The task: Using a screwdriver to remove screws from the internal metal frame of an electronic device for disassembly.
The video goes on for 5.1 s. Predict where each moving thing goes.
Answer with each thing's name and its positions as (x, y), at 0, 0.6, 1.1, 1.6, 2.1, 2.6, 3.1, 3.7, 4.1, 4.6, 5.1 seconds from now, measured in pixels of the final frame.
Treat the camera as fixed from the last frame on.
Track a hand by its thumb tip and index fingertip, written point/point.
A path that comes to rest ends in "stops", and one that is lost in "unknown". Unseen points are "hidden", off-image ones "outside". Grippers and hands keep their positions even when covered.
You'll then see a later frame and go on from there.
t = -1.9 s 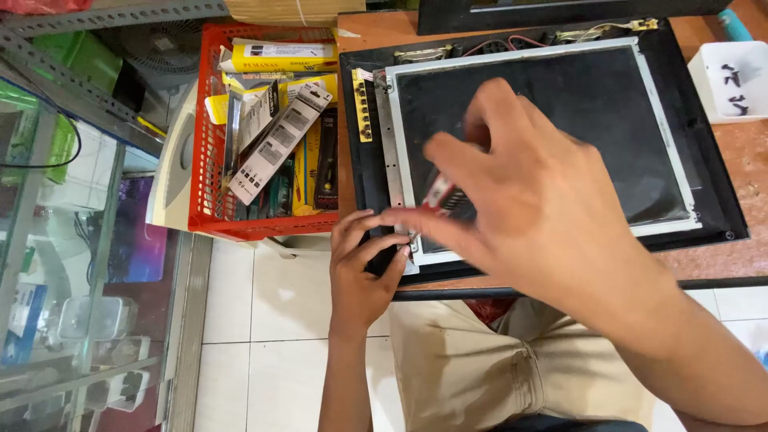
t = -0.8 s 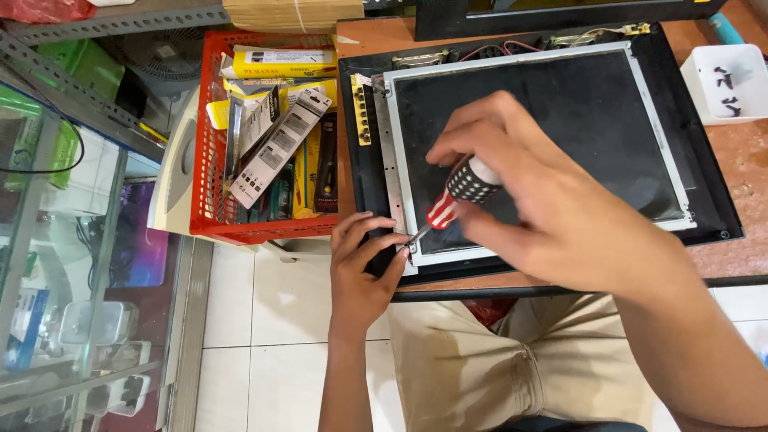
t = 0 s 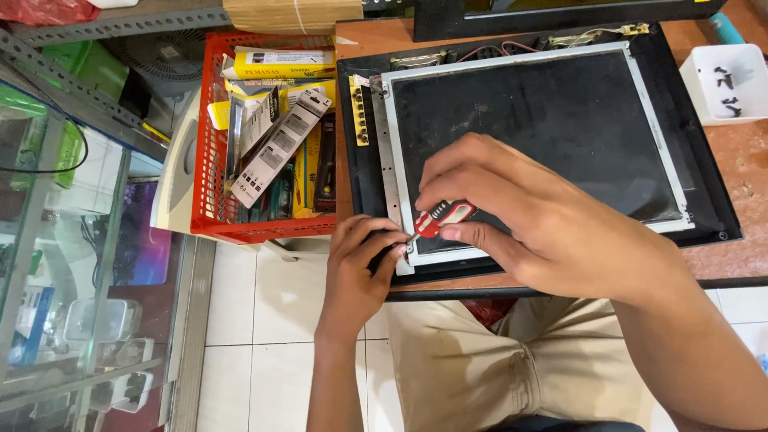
stars-and-stripes screwdriver: (437, 220) (439, 197) (443, 200) (445, 219) (434, 205) (409, 197) (423, 207) (456, 226) (545, 186) (616, 200) (652, 198)
left hand: (398, 243)/(407, 235) (402, 243)/(408, 236) (403, 244)/(408, 238) (404, 247)/(409, 239) (402, 249)/(400, 239) (398, 247)/(395, 240) (401, 250)/(403, 236) (401, 249)/(409, 238) (408, 244)/(403, 242) stops
right hand: (448, 229)/(425, 213) (422, 178)/(454, 140) (446, 201)/(421, 154) (479, 228)/(424, 205) (398, 229)/(428, 174) (395, 209)/(373, 152) (401, 226)/(385, 166) (462, 215)/(450, 186) (589, 176)/(632, 127) (676, 199)/(725, 149) (706, 201)/(750, 154)

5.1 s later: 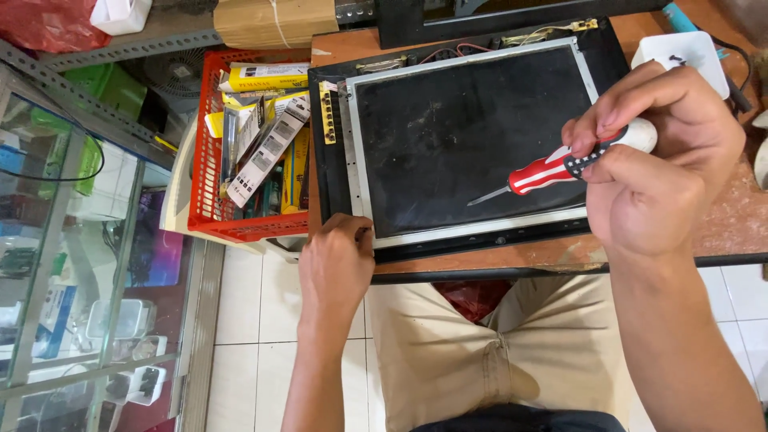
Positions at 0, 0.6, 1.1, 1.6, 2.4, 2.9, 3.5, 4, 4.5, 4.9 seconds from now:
stars-and-stripes screwdriver: (546, 172) (554, 173) (554, 172) (558, 174) (559, 176) (557, 176) (556, 176) (558, 176) (517, 179) (418, 192)
left hand: (362, 234)/(368, 233) (365, 237)/(362, 233) (373, 234)/(365, 233) (375, 230)/(366, 233) (364, 241)/(370, 230) (366, 237)/(368, 234) (375, 230)/(368, 234) (377, 231)/(367, 235) (368, 236)/(361, 223) (357, 237)/(357, 223)
right hand: (590, 173)/(613, 128) (603, 174)/(629, 128) (600, 172)/(622, 129) (604, 173)/(622, 134) (602, 175)/(621, 135) (599, 176)/(619, 137) (597, 176)/(617, 137) (597, 174)/(618, 138) (560, 175)/(577, 136) (435, 191)/(445, 164)

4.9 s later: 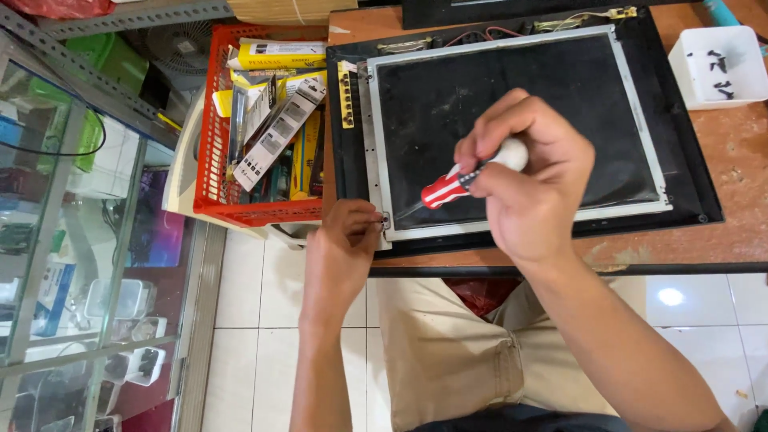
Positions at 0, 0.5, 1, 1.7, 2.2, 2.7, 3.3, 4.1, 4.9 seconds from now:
stars-and-stripes screwdriver: (454, 185) (418, 194) (407, 192) (376, 175) (371, 184) (376, 181) (360, 178) (337, 179) (290, 194)
left hand: (375, 228)/(375, 214) (372, 231)/(375, 215) (377, 231)/(378, 219) (366, 229)/(378, 215) (393, 207)/(376, 196) (392, 211)/(380, 172) (364, 213)/(355, 209) (377, 194)/(342, 175) (334, 183)/(297, 187)
right hand: (471, 184)/(487, 155) (436, 193)/(441, 173) (425, 189)/(429, 170) (365, 180)/(356, 182) (360, 159)/(360, 127) (364, 190)/(328, 144) (332, 211)/(316, 153) (373, 162)/(338, 113) (384, 230)/(394, 230)

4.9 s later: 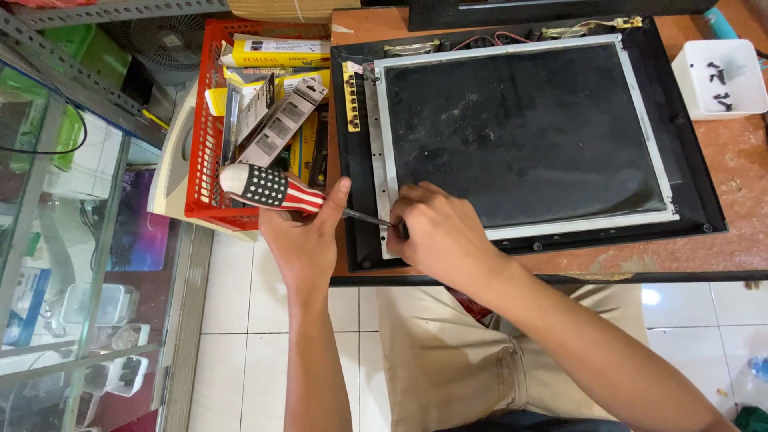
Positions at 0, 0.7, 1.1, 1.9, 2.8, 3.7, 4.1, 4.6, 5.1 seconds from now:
stars-and-stripes screwdriver: (300, 198) (266, 214) (273, 213) (328, 206) (355, 204) (375, 178) (395, 168) (410, 167) (433, 176)
left hand: (346, 187)/(307, 191) (309, 192)/(274, 195) (314, 197)/(278, 196) (376, 194)/(335, 198) (398, 194)/(354, 203) (397, 200)/(389, 178) (401, 199)/(402, 191) (402, 198)/(395, 175) (434, 199)/(422, 166)
right hand: (394, 235)/(404, 235) (396, 236)/(395, 236) (400, 235)/(401, 227) (408, 209)/(397, 212) (412, 183)/(394, 191) (375, 179)/(350, 135) (390, 174)/(364, 114) (376, 191)/(372, 133) (420, 158)/(416, 112)

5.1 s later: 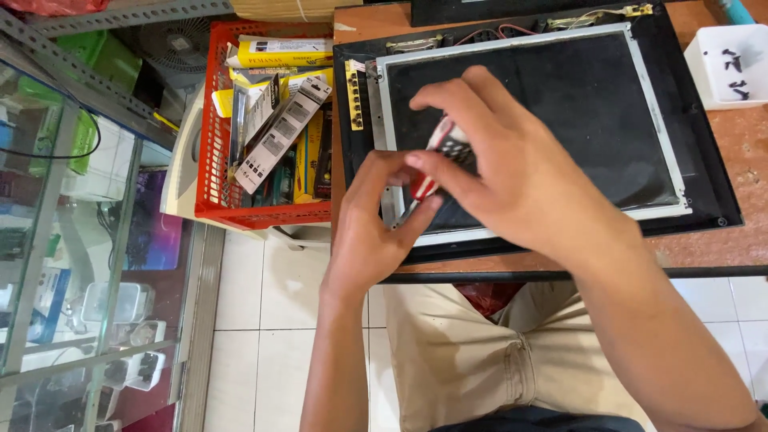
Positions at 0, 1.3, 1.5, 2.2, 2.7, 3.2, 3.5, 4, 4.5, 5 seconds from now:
stars-and-stripes screwdriver: (432, 174) (430, 201) (426, 186) (431, 179) (442, 177) (488, 194) (502, 186) (494, 187) (469, 181) (469, 182)
left hand: (435, 196)/(422, 163) (389, 236)/(397, 227) (391, 233)/(396, 225) (392, 234)/(396, 224) (389, 247)/(387, 223) (418, 251)/(388, 215) (406, 252)/(390, 223) (399, 251)/(388, 236) stops
right hand: (419, 156)/(414, 110) (461, 215)/(422, 183) (408, 205)/(428, 146) (409, 179)/(405, 121) (431, 157)/(442, 131) (495, 145)/(499, 133) (509, 145)/(512, 137) (498, 149)/(503, 140) (476, 144)/(482, 145) (475, 145)/(481, 146)

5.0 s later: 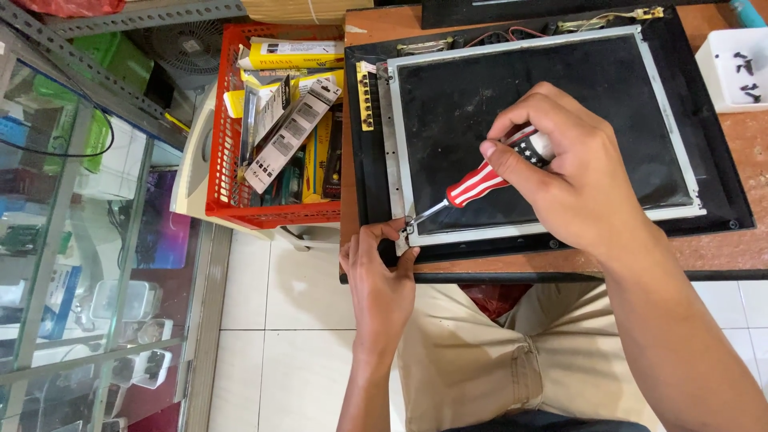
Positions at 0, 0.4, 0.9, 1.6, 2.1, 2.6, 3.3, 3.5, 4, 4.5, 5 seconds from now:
stars-and-stripes screwdriver: (480, 182) (487, 177) (513, 159) (535, 159) (536, 162) (529, 159) (747, 228) (767, 264) outside (469, 12) (410, 17)
left hand: (411, 252)/(396, 242) (410, 251)/(397, 241) (403, 239)/(398, 218) (405, 226)/(399, 231) (399, 229)/(406, 232) (404, 225)/(408, 221) (654, 124)/(658, 113) (758, 82)/(764, 75) (605, 59)/(634, 44) (372, 88)/(375, 64) (385, 92)/(380, 65)
right hand: (487, 146)/(493, 147) (494, 138)/(502, 140) (534, 111)/(541, 113) (559, 113)/(567, 114) (557, 120)/(563, 123) (549, 122)/(554, 126) outside outside outside outside outside

